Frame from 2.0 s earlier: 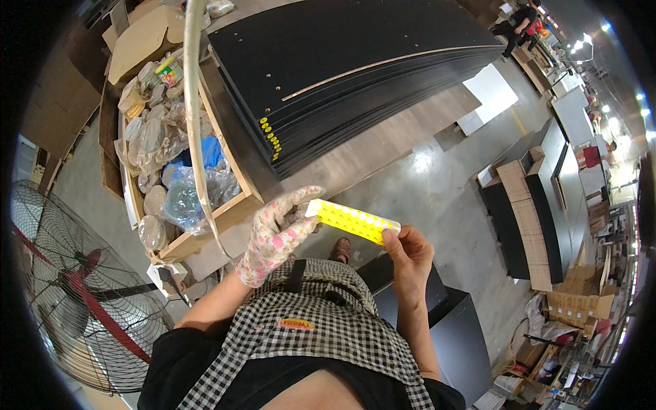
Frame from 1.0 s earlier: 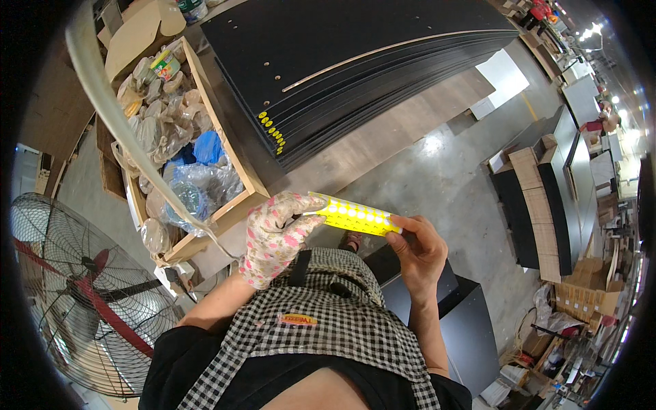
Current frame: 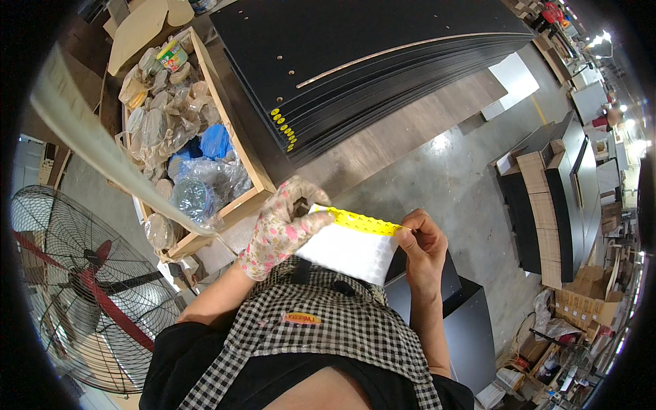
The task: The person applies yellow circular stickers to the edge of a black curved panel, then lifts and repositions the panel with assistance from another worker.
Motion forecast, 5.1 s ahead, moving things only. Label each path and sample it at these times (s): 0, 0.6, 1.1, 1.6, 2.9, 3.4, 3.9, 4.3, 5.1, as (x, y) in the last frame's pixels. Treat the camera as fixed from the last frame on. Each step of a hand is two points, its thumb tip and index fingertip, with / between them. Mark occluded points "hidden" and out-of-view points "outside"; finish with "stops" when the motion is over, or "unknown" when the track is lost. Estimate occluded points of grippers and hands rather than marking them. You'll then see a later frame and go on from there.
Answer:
sheet of yellow round stickers: (351, 242) (342, 250) (344, 227) (347, 215) (296, 252) (298, 251) (298, 252) (298, 251) (298, 244)
left hand: (327, 219)/(323, 207) (336, 232)/(336, 219) (333, 222)/(334, 208) (327, 243)/(339, 219) (288, 249)/(285, 237) (292, 248)/(288, 238) (291, 248)/(288, 238) (290, 247)/(287, 237) (288, 238)/(285, 230)
right hand: (397, 230)/(398, 234) (365, 237)/(369, 231) (378, 219)/(381, 214) (363, 218)/(359, 226) (289, 155)/(291, 155) (287, 152)/(291, 152) (287, 151)/(292, 152) (288, 153)/(294, 152) (305, 143)/(318, 148)

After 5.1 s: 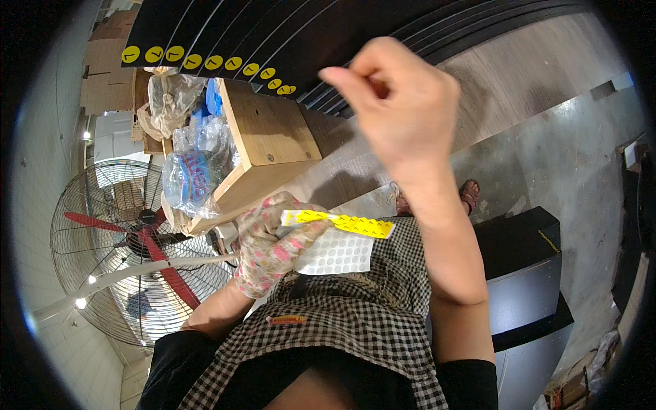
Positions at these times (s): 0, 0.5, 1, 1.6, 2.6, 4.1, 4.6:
yellow round sticker: hidden (337, 210) (302, 97) (299, 91) stops
yellow round sticker: hidden hidden hidden hidden (318, 117) (313, 95) (313, 95)
yellow round sticker: hidden hidden hidden hidden hidden (310, 201) (332, 110)
left hand: (322, 229)/(320, 215) (315, 216)/(308, 205) (312, 221)/(307, 210) (314, 221)/(308, 209) (315, 215)/(306, 205) (323, 221)/(311, 210) (323, 221)/(315, 210)
right hand: (334, 75)/(361, 83) (347, 204)/(355, 200) (315, 100)/(321, 100) (317, 91)/(333, 87) (326, 132)/(342, 133) (321, 195)/(327, 186) (342, 114)/(349, 113)

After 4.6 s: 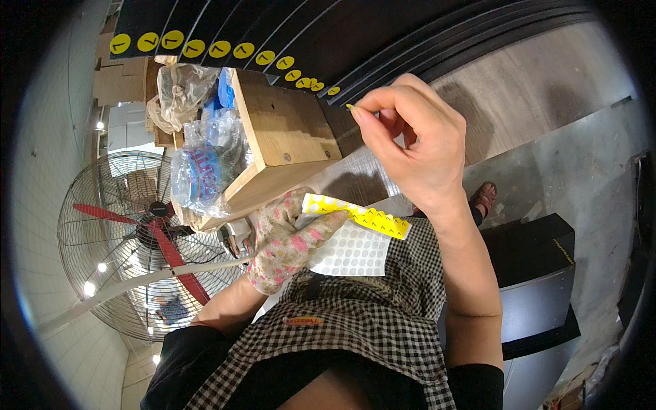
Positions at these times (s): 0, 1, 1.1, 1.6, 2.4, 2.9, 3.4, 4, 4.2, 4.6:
yellow round sticker: (350, 107) (336, 95) stops
yellow round sticker: hidden hidden (366, 206) (355, 114) (348, 98) stops
yellow round sticker: hidden hidden hidden hidden hidden (373, 166) (366, 110) (355, 104) stops
yellow round sticker: hidden hidden hidden hidden hidden hidden hidden hidden (381, 201) (385, 133)
left hand: (338, 221)/(330, 208) (336, 217)/(330, 204) (334, 215)/(327, 201) (329, 217)/(325, 202) (330, 213)/(323, 200) (326, 209)/(322, 198) (328, 215)/(324, 203) (326, 208)/(320, 196) stops
right hand: (361, 112)/(368, 111) (374, 200)/(376, 191) (375, 205)/(380, 196) (368, 118)/(376, 117) (392, 168)/(398, 161) (386, 164)/(394, 163) (379, 113)/(385, 108) (396, 180)/(401, 170) (395, 204)/(398, 195) (395, 144)/(407, 145)

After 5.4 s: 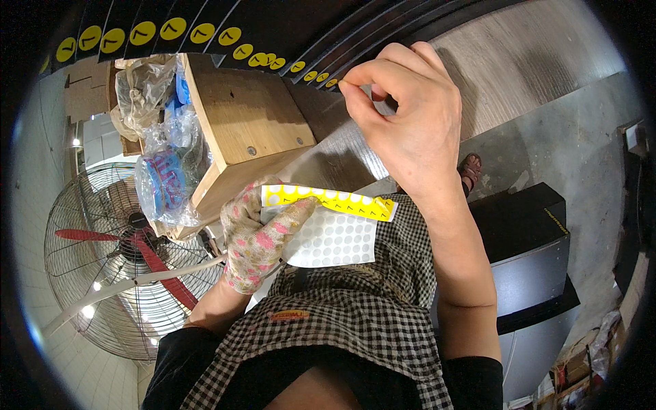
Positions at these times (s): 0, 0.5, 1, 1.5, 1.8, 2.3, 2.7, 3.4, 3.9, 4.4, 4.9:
sheet of yellow round stickers: (331, 225) (333, 223) (327, 221) (323, 219) (328, 223) (330, 224) (334, 224) (332, 222) (334, 225) (339, 217) (331, 211)
yellow round sticker: hidden hidden hidden hidden (345, 94) (338, 86) (341, 86) (336, 90) (338, 81) (339, 73) (339, 73)
left hand: (309, 208)/(294, 191) (311, 203)/(302, 191) (305, 195)/(294, 184) (297, 195)/(290, 184) (303, 206)/(296, 191) (306, 205)/(296, 188) (308, 203)/(297, 186) (308, 202)/(298, 186) (310, 203)/(301, 186) (315, 189)/(311, 178) (314, 186)/(309, 174)
right hand: (355, 88)/(358, 86) (350, 86)/(360, 85) (390, 145)/(391, 135) (383, 186)/(394, 178) (362, 97)/(369, 96) (354, 91)/(361, 91) (354, 90)/(362, 94) (353, 99)/(361, 100) (358, 86)/(374, 80) (448, 133)/(446, 121) (396, 203)/(404, 200)

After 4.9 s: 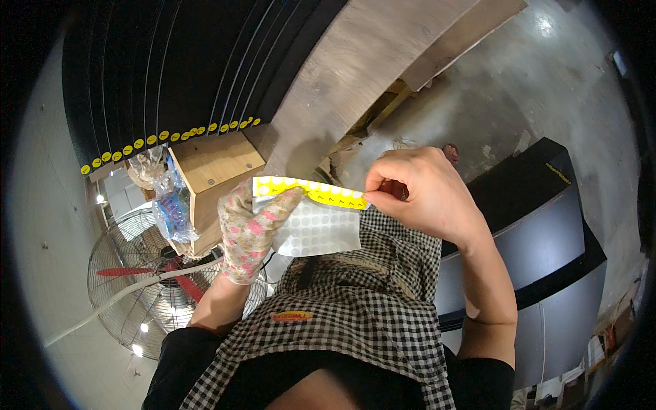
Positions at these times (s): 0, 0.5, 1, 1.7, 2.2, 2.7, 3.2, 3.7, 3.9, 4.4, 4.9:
sheet of yellow round stickers: (316, 214) (319, 220) (329, 231) (333, 231) (335, 226) (335, 229) (332, 221) (333, 219) (338, 215) (334, 218) (335, 225)
yellow round sticker: (365, 195) (300, 137) (277, 102) (269, 102) (272, 107) stops
left hand: (294, 195)/(290, 186) (296, 199)/(290, 192) (307, 211)/(301, 204) (318, 217)/(310, 204) (316, 212)/(312, 201) (320, 213)/(311, 202) (310, 200)/(310, 194) (313, 192)/(312, 198) (315, 188)/(314, 195) (307, 199)/(302, 189) (308, 205)/(306, 199)
right hand: (375, 195)/(382, 191) (335, 135)/(338, 131) (305, 94)/(307, 96) (307, 82)/(306, 88) (307, 91)/(308, 84) (307, 90)/(320, 76) (341, 184)/(338, 174) (376, 197)/(385, 181) (389, 199)/(391, 202) (386, 202)/(394, 191) (384, 205)/(385, 187)

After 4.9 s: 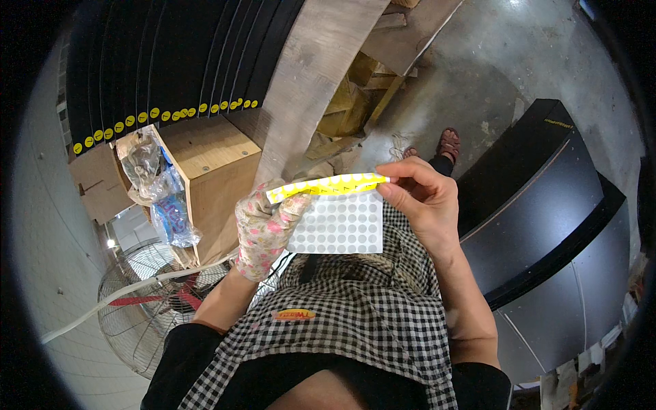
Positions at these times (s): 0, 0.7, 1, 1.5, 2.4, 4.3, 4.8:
sheet of yellow round stickers: (334, 214) (334, 217) (331, 216) (334, 221) (338, 222) (359, 220) (373, 208)
yellow round sticker: hidden (376, 180) (377, 182) (291, 106) (294, 103) hidden hidden
left hand: (305, 197)/(304, 192) (307, 199)/(305, 198) (306, 196)/(306, 194) (320, 211)/(311, 204) (327, 216)/(319, 207) (348, 226)/(337, 212) (362, 216)/(349, 209)
right hand: (381, 188)/(379, 170) (386, 185)/(391, 179) (385, 185)/(390, 178) (303, 102)/(302, 105) (305, 97)/(307, 97) (317, 83)/(328, 73) (308, 94)/(319, 81)

